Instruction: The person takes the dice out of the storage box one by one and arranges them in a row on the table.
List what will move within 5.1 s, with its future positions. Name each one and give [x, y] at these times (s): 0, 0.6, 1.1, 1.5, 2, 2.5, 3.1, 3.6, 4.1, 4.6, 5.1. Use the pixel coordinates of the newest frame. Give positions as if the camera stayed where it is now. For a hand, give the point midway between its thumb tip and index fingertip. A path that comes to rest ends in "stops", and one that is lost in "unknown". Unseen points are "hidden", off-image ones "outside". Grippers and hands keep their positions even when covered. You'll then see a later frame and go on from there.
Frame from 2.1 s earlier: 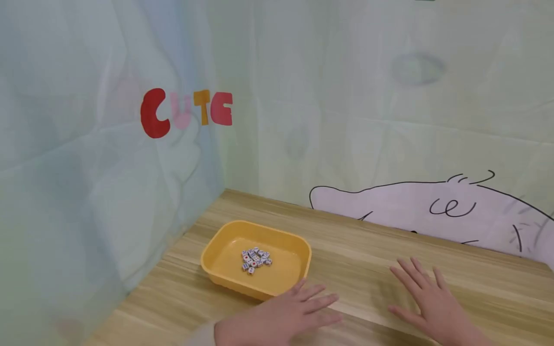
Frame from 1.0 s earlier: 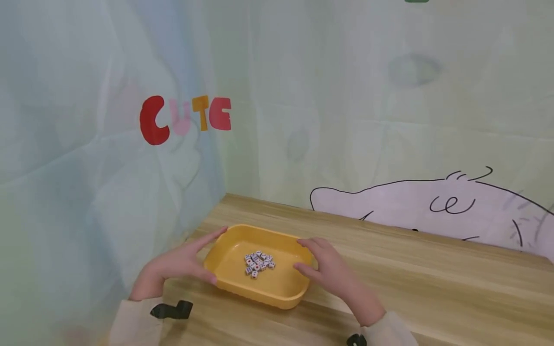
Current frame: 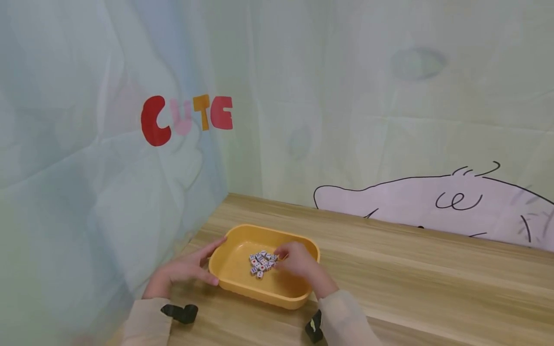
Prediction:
small white die: [277, 265] [277, 265] [277, 265] [281, 259] [303, 254] [327, 281] [326, 303] [327, 308] stops
right hand: [265, 260] [267, 265] [266, 265] [269, 261] [291, 255] [314, 282] [313, 307] [315, 310] [313, 306] [286, 259] [264, 257]

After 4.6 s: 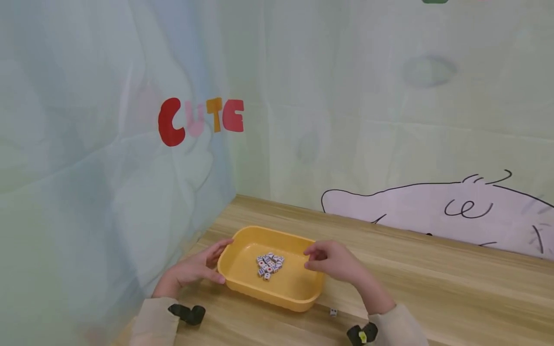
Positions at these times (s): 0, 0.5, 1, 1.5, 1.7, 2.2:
small white die: [278, 266] [278, 266] [278, 266] [279, 267] [280, 267] [296, 259]
right hand: [294, 260] [272, 259] [270, 265] [270, 267] [270, 268] [285, 260]

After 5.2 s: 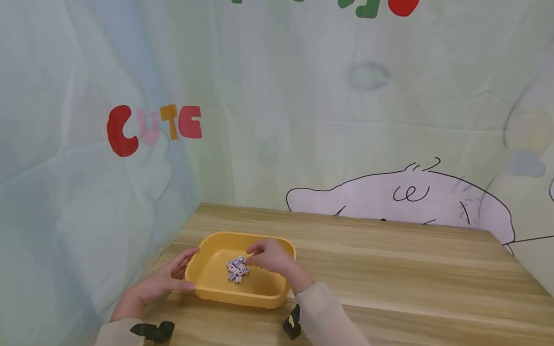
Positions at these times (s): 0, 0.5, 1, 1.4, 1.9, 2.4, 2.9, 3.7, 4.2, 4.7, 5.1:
small white die: [245, 272] [245, 272] [246, 271] [246, 271] [250, 262] [273, 257] [312, 283] [322, 301] stops
right hand: [238, 257] [238, 266] [237, 272] [236, 272] [241, 265] [262, 259] [300, 285] [311, 303] [311, 304] [304, 280] [276, 262]

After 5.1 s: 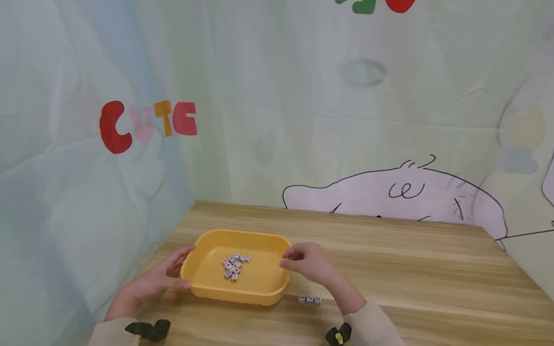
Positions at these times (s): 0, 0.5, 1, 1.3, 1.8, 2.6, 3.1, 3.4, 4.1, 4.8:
small white die: [235, 277] [235, 277] [235, 277] [235, 277] [235, 277] [237, 277] [246, 267] [261, 260] [312, 282] [324, 297]
right hand: [272, 260] [238, 264] [226, 272] [225, 274] [225, 277] [229, 280] [237, 268] [252, 262] [300, 283] [314, 298]

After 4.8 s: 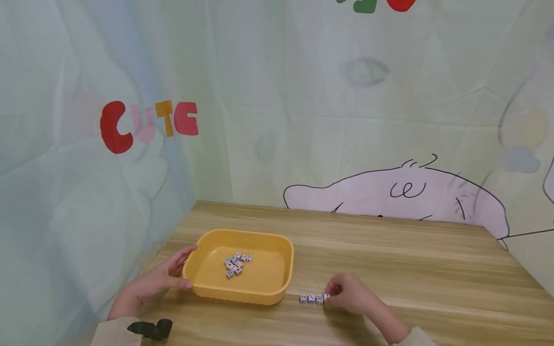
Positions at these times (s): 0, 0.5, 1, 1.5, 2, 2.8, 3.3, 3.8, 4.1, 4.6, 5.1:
small white die: [248, 258] [248, 258] [248, 258] [248, 258] [248, 258] hidden hidden [250, 258] [250, 257] [251, 256] [259, 251]
right hand: [316, 298] [317, 301] [313, 285] [276, 266] [249, 262] [241, 255] [240, 256] [241, 257] [241, 258] [242, 258] [248, 253]

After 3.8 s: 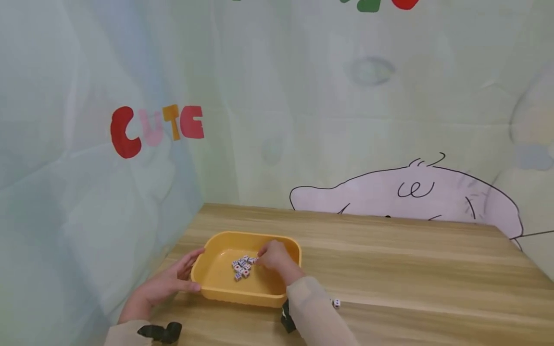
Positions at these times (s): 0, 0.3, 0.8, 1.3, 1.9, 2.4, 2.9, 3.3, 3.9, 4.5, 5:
small white die: [256, 259] [256, 259] [257, 258] [265, 252] [307, 276] [343, 294] [347, 301] stops
right hand: [248, 259] [248, 260] [248, 260] [254, 254] [294, 277] [331, 298] [333, 303] [333, 304] [328, 289] [287, 263] [254, 255]

